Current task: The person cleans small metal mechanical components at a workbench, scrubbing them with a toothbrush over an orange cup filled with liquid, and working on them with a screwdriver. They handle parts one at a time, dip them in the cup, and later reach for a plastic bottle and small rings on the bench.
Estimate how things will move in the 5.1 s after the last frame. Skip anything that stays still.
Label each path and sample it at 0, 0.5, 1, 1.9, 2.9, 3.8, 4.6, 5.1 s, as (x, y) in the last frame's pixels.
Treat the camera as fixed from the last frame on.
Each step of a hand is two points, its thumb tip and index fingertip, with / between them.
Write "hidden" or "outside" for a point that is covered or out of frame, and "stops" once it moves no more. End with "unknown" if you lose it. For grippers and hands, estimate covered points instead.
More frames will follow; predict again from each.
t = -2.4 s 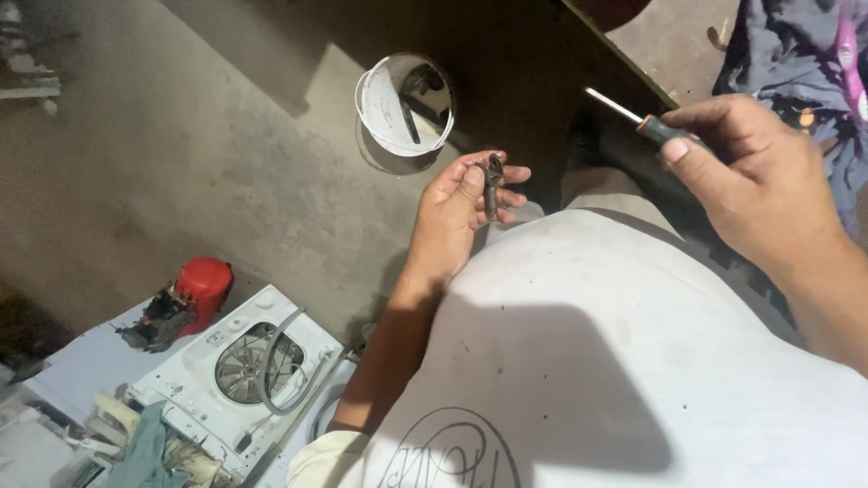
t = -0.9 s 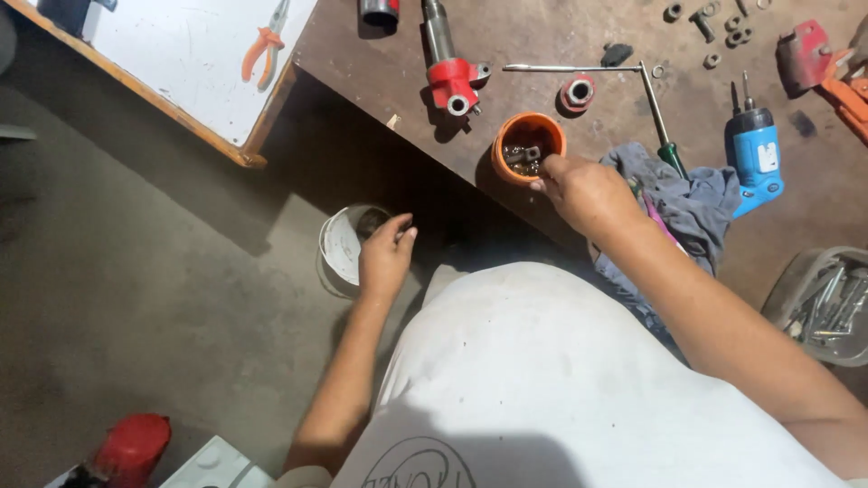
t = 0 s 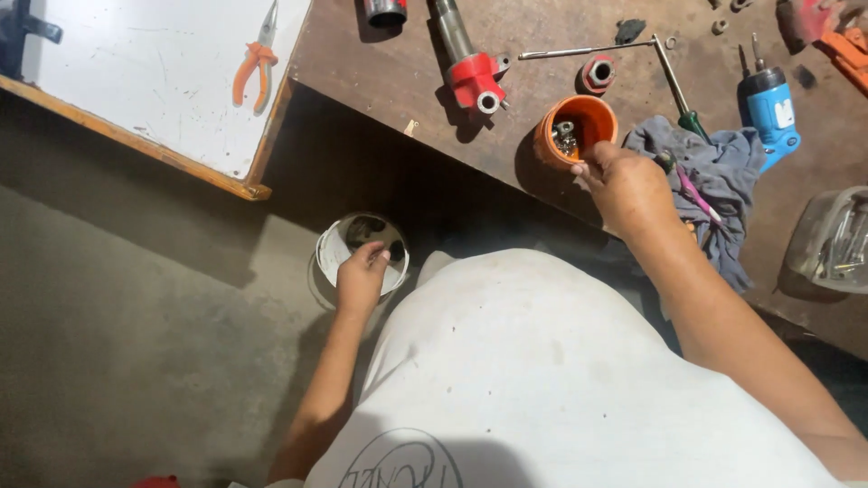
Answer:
small metal plunger pin with eye end: hidden hidden hidden (578, 108) (645, 151) hidden hidden hidden
slim black and orange screwdriver: hidden hidden (727, 211) (727, 211) (727, 211) (691, 150) (666, 175) (670, 134)
thick black and orange screwdriver: (693, 235) (693, 235) (693, 235) (693, 235) (693, 235) (693, 235) (795, 234) hidden
orange plastic cup: (576, 131) (584, 125) (604, 129) (589, 122) stops
pink toothbrush: (690, 187) (690, 187) (690, 187) hidden (667, 184) (757, 188) (832, 210) (725, 205)
blue-grey rag: (705, 190) (705, 190) (705, 190) (705, 190) (705, 190) (705, 190) (705, 190) (705, 213)
left hand: (387, 252)/(384, 243) (579, 155)/(581, 149) (559, 141)/(556, 139) (576, 108)/(572, 112) (668, 158)/(657, 153) (688, 175)/(661, 171) (679, 154)/(652, 156) (682, 217)/(670, 193)
right hand: (575, 175)/(580, 168) (587, 175)/(592, 145) (588, 171)/(590, 158) (654, 169)/(651, 145) (683, 210)/(696, 199) (738, 225)/(745, 219) (802, 246)/(806, 244) (744, 232)/(731, 233)

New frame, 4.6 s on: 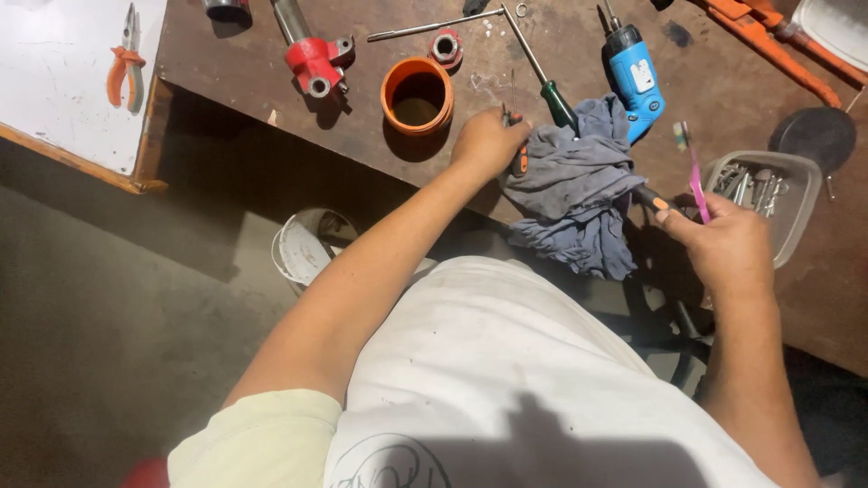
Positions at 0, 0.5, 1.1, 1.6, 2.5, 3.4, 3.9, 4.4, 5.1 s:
small metal plunger pin with eye end: hidden hidden hidden hidden (416, 97) (332, 100) (329, 108) (327, 112) (322, 104)
slim black and orange screwdriver: (519, 146) (519, 102) stops
thick black and orange screwdriver: (652, 202) hidden hidden hidden (633, 211) (633, 211) hidden hidden hidden
pink toothbrush: (693, 174) (595, 175) (601, 207) (633, 134) (651, 133) stops
blue-grey rag: (576, 190) (574, 184) (584, 192) (574, 188) (586, 166) stops
red jack body with steel shaft: (308, 53) (308, 53) (308, 53) (308, 53) (302, 42) (270, 59) stops
left hand: (528, 123)/(515, 127) (539, 190)/(530, 165) (573, 158)/(573, 143) (546, 135)/(549, 123) (283, 30)/(277, 37) (279, 27)/(280, 40) (273, 18)/(277, 37) (271, 19)/(276, 40) (265, 15)/(271, 42)
right hand: (660, 215)/(672, 213) (607, 203)/(605, 205) (602, 212)/(594, 210) (632, 177)/(657, 142) (413, 113)/(422, 98) (332, 110)/(355, 105) (329, 117)/(357, 108) (332, 123)/(350, 111) (317, 116)/(349, 94)

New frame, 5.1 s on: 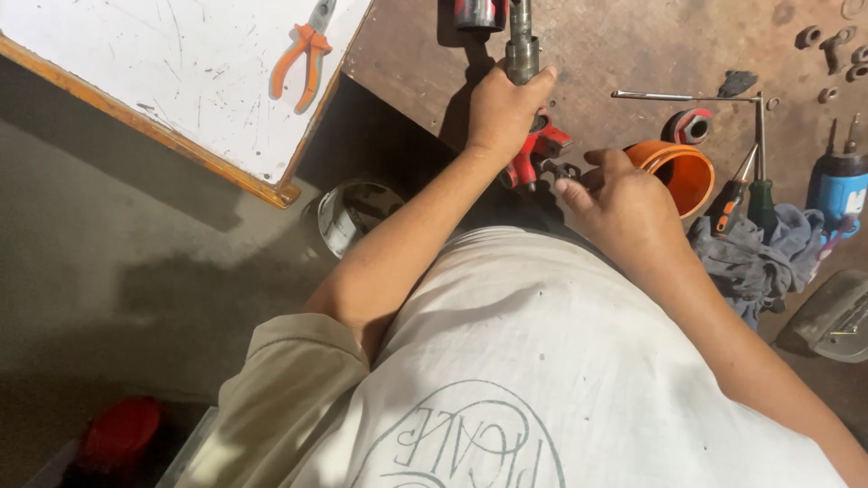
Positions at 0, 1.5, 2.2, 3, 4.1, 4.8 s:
small metal plunger pin with eye end: (559, 169) (565, 177) (556, 164) (639, 204) (723, 259) (710, 268)
red jack body with steel shaft: (526, 115) (526, 113) (528, 111) (547, 102) (577, 97) (577, 97)
left hand: (552, 71)/(543, 101) (549, 73)/(540, 94) (550, 73)/(541, 96) (571, 58)/(538, 72) (732, 251)/(709, 251) (733, 233)/(726, 235)
right hand: (561, 190)/(589, 164) (574, 191)/(597, 190) (549, 173)/(583, 174) (662, 224)/(655, 214) (716, 272)/(717, 252) (707, 271)/(723, 242)

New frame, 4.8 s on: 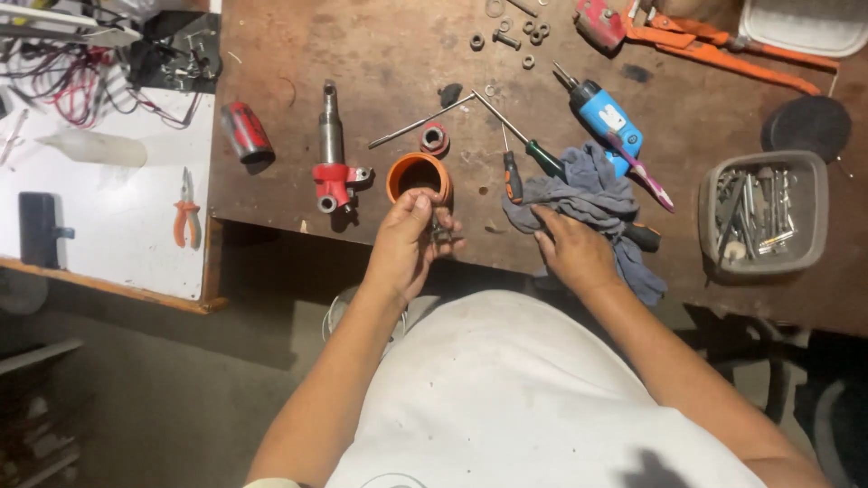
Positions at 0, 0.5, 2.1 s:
small metal plunger pin with eye end: (439, 230) (437, 277) hidden
orange plastic cup: (419, 180) (419, 180) (385, 19)
blue-grey rag: (590, 207) (566, 210) (557, 240)
left hand: (426, 196)/(437, 200) (425, 227)/(469, 231) (375, 276)/(377, 248)
right hand: (536, 237)/(536, 206) (576, 212)/(592, 175) (414, 57)/(428, 49)

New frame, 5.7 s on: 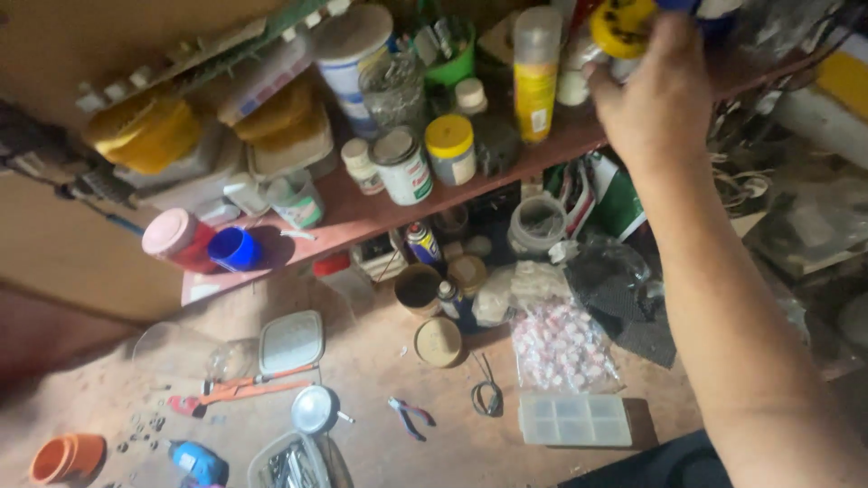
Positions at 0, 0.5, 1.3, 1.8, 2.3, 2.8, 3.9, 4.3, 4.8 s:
clear plastic jar: (597, 57) (500, 318) outside outside outside outside outside outside outside
yellow jar lid: (624, 23) (554, 279) outside outside (82, 411) (92, 406) stops
small white pill bottle: hidden (502, 323) outside outside hidden hidden (45, 447) stops
right hand: (589, 68)/(644, 30) (523, 304)/(552, 242) outside outside (70, 431)/(70, 400) outside/(23, 471) (35, 448)/(44, 427) outside outside/(1, 482)

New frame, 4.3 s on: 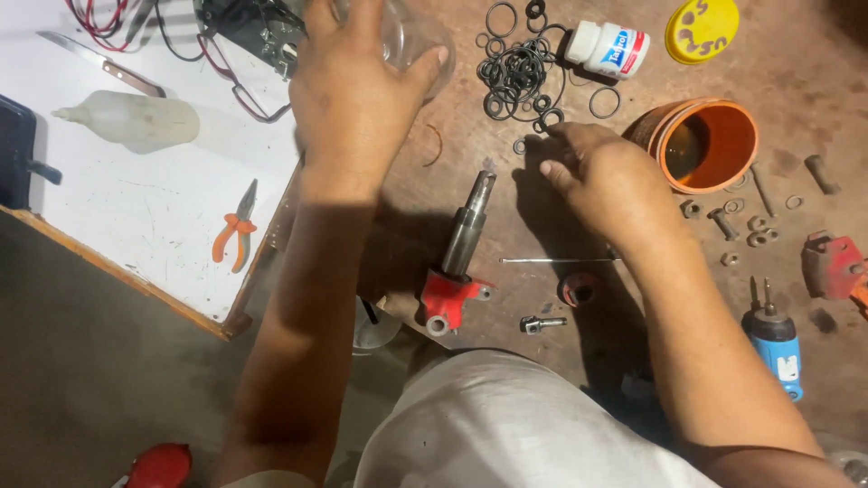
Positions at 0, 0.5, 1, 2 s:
clear plastic jar: (404, 47) (408, 33) (391, 62) (391, 62)
bunch of black rubber O-rings: (518, 75) (509, 69) (516, 76) (442, 177)
left hand: (437, 53)/outside (444, 34)/outside (374, 241)/(347, 201) (322, 399)/(309, 384)
right hand: (546, 170)/(558, 124) (521, 112)/(529, 51) (521, 132)/(525, 102) (442, 275)/(439, 231)

